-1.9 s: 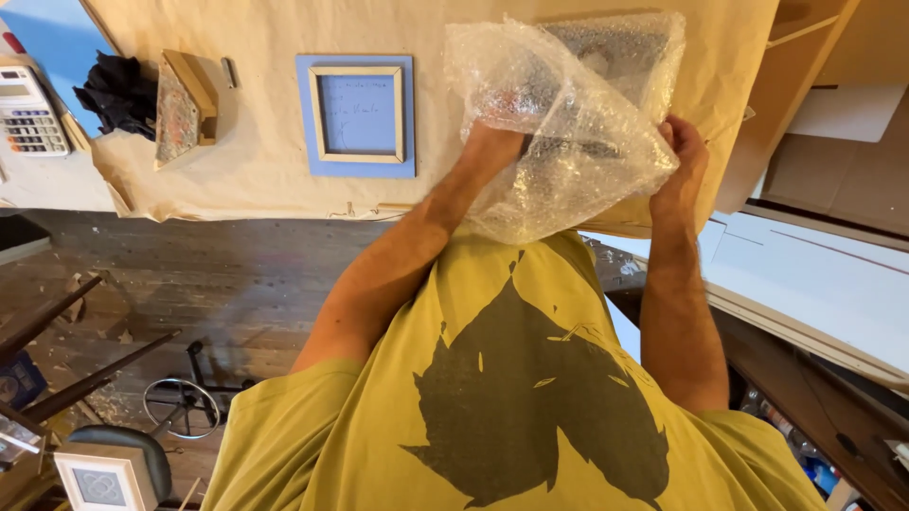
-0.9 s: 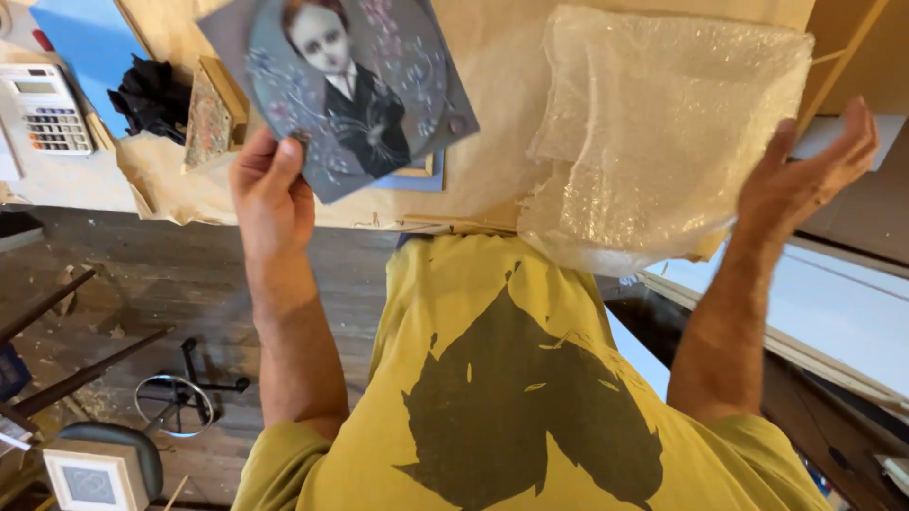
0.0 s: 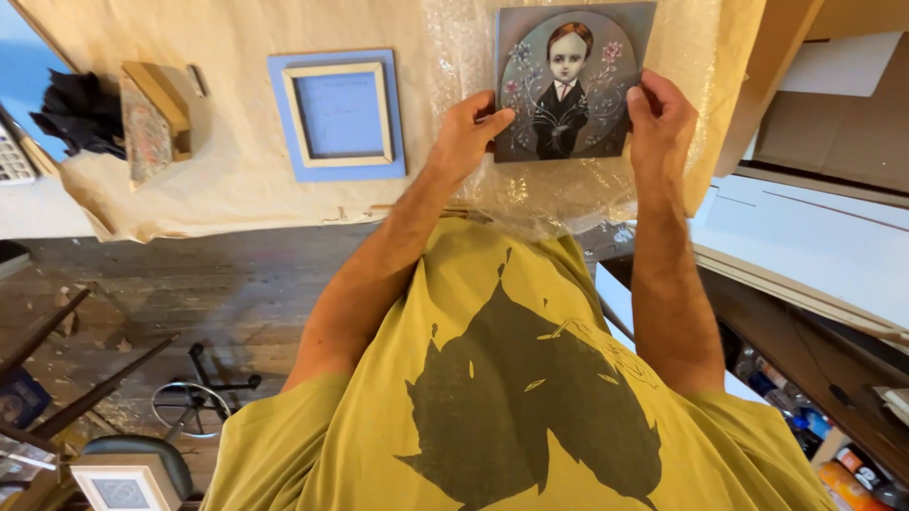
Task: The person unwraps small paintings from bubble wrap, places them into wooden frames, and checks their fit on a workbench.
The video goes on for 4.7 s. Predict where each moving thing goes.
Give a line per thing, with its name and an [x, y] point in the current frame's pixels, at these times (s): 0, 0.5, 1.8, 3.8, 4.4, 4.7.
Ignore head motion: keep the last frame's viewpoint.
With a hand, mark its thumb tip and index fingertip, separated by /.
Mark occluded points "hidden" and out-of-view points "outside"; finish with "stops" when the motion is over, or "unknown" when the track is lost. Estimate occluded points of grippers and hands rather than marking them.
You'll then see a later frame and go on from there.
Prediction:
blue-backed painting of a boy: [571, 82] [558, 85] [630, 82] [563, 86] stops
larger blue panel with handwriting: hidden hidden [467, 50] outside stops
small wooden frame: hidden hidden hidden hidden [431, 168] [465, 136]
larger wooden frame: hidden hidden hidden hidden [412, 156] [343, 114]
left hand: [512, 111]/[508, 119] [505, 113]/[488, 76] [404, 65]/[387, 36] [339, 122]/[335, 102] [360, 174]/[356, 131] [343, 147]/[346, 143]
right hand: [635, 92]/[643, 71] [629, 94]/[631, 78] [699, 94]/[709, 101] unknown

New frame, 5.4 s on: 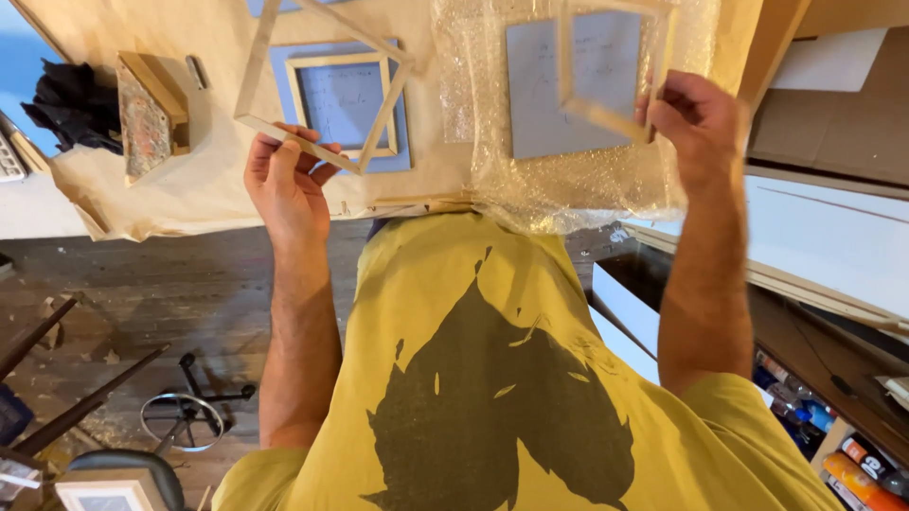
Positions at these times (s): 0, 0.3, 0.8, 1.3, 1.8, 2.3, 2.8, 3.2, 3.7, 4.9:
small wooden frame: [615, 64] [595, 70] [579, 82] [580, 83] [574, 79] stops
larger wooden frame: [324, 78] [338, 78] [358, 83] [363, 81] [367, 87] [398, 148] [279, 21] outside outside outside
left hand: [295, 145]/[298, 140] [309, 143]/[311, 136] [325, 141]/[322, 134] [331, 140]/[328, 134] [332, 143]/[331, 136] [340, 143]/[345, 120] [201, 21]/[214, 7] outside outside outside
right hand: [647, 110]/[643, 86] [592, 126]/[593, 118] [584, 133]/[586, 130] [583, 133]/[584, 129] [555, 157]/[558, 149] [459, 150]/[462, 138] [346, 22]/[351, 16] outside outside outside

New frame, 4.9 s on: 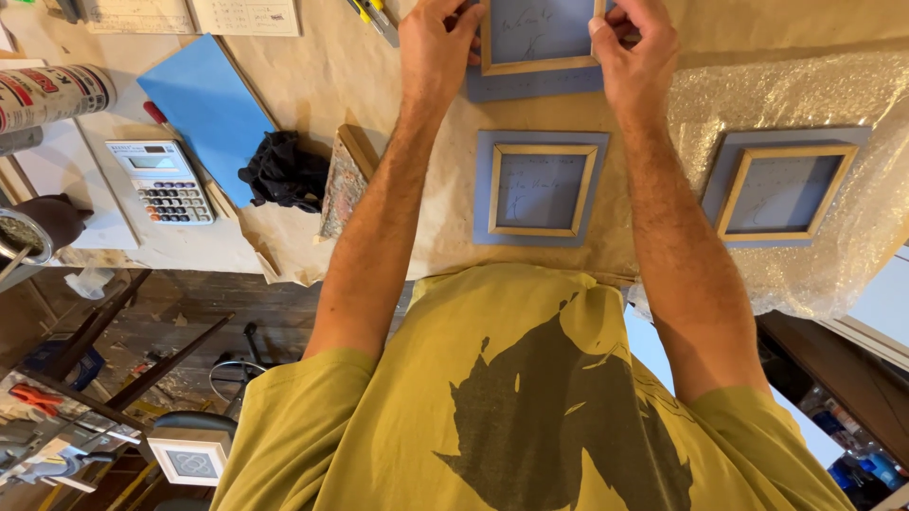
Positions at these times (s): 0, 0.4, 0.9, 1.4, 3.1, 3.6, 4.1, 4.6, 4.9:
larger wooden frame: [541, 23] [541, 22] [545, 24] [546, 33] hidden hidden hidden [547, 2] [547, 2]
right hand: [597, 24]/[597, 16] [599, 30]/outside [603, 29]/outside [610, 25]/[612, 28] unknown

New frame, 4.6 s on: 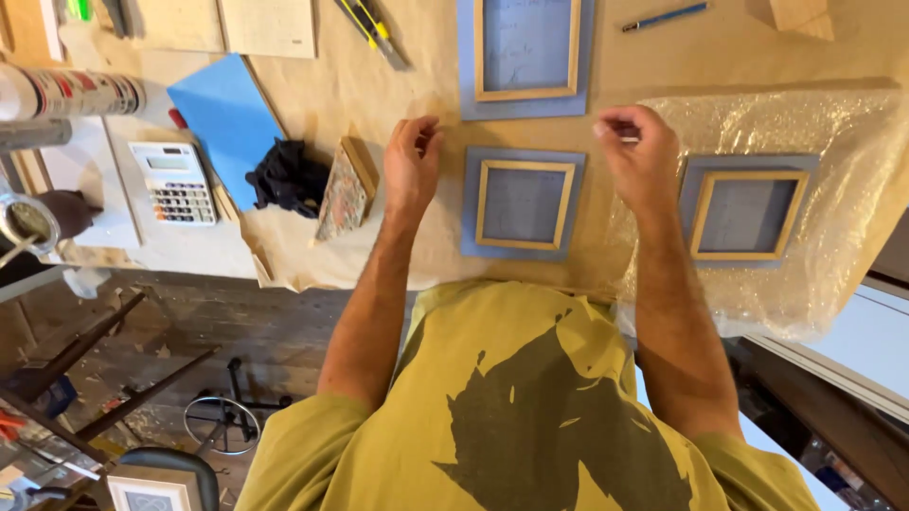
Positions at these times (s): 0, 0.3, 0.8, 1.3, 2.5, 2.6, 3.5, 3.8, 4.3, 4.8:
larger wooden frame: [527, 43] [527, 43] [526, 41] [514, 64] [532, 31] stops
left hand: [441, 134]/[435, 121] [463, 89]/[451, 60] [484, 55]/[474, 46] [495, 6]/outside [474, 60]/[474, 21] [474, 60]/[474, 20] [458, 66]/[456, 33] [467, 74]/[467, 41] [462, 69]/[457, 39] [469, 72]/[468, 41]
right hand: [600, 121]/[606, 113] [577, 76]/[591, 61] [541, 13]/outside [535, 41]/[544, 32] [571, 48]/[581, 37] [571, 48]/[582, 37] [597, 44]/[601, 35] [577, 56]/[588, 41] [584, 54]/[600, 35] [576, 54]/[589, 41]

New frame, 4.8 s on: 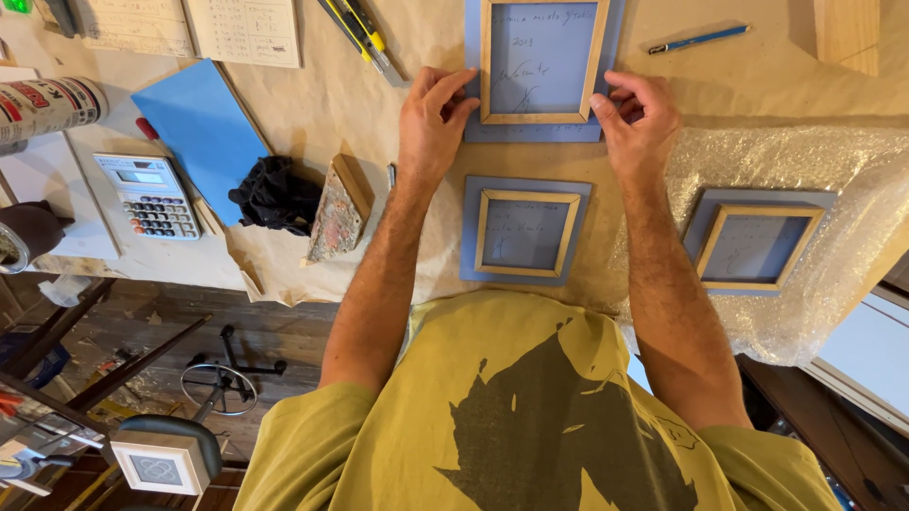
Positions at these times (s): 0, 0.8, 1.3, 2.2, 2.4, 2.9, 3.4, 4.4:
small wooden frame: [758, 247] [758, 247] [758, 247] [742, 244] [745, 240] [580, 221] [525, 221] [541, 109]
larger wooden frame: [544, 58] [531, 107] stops
left hand: [474, 101]/[474, 70] [448, 151]/[448, 138] [472, 243]/[473, 237] [630, 295]/[637, 280] [530, 282]/[535, 272] [504, 303]/[504, 282] [479, 259]/[470, 241] [474, 191]/[477, 179]
right hand: [593, 93]/[608, 77] [705, 194]/[700, 191] [716, 288]/[724, 286] [777, 282]/[799, 285] [784, 276]/[800, 282] [617, 275]/[641, 257] [546, 268]/[572, 251] [733, 200]/[744, 189]

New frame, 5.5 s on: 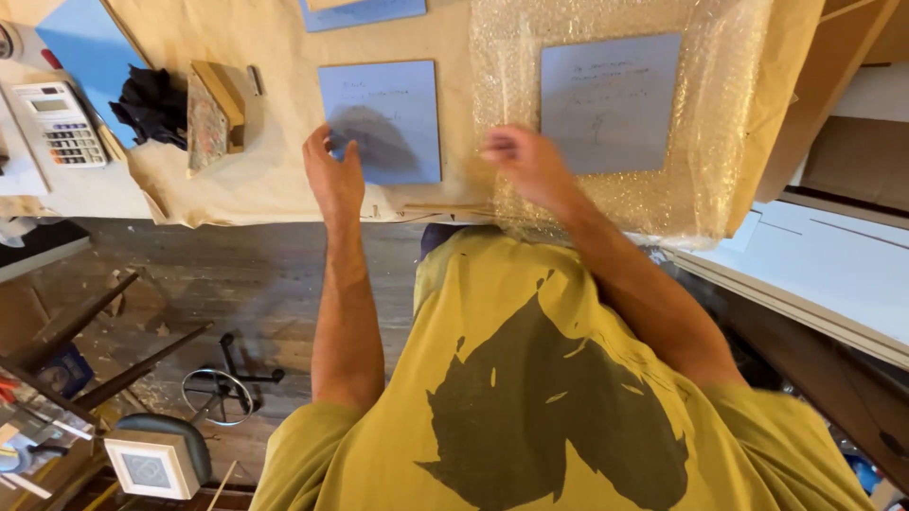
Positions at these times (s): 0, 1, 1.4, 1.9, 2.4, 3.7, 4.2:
bubble wrap bag: [618, 116] [618, 116] [618, 116] [618, 116] [569, 124] hidden [562, 197]
blue-backed painting of a woman: [381, 122] [613, 118] [614, 108] [611, 110] [669, 125] [547, 245] [566, 235]
left hand: [357, 148]/[330, 132] [544, 146]/[545, 115] [544, 138]/[544, 110] [544, 135]/[545, 111] [496, 146]/[535, 139] unknown
right hand: [488, 158]/[491, 133] [682, 111]/[685, 97] [681, 104]/[685, 89] [680, 97]/[685, 87] [753, 133]/[744, 121] [550, 284]/[556, 276] [555, 283]/[565, 276]

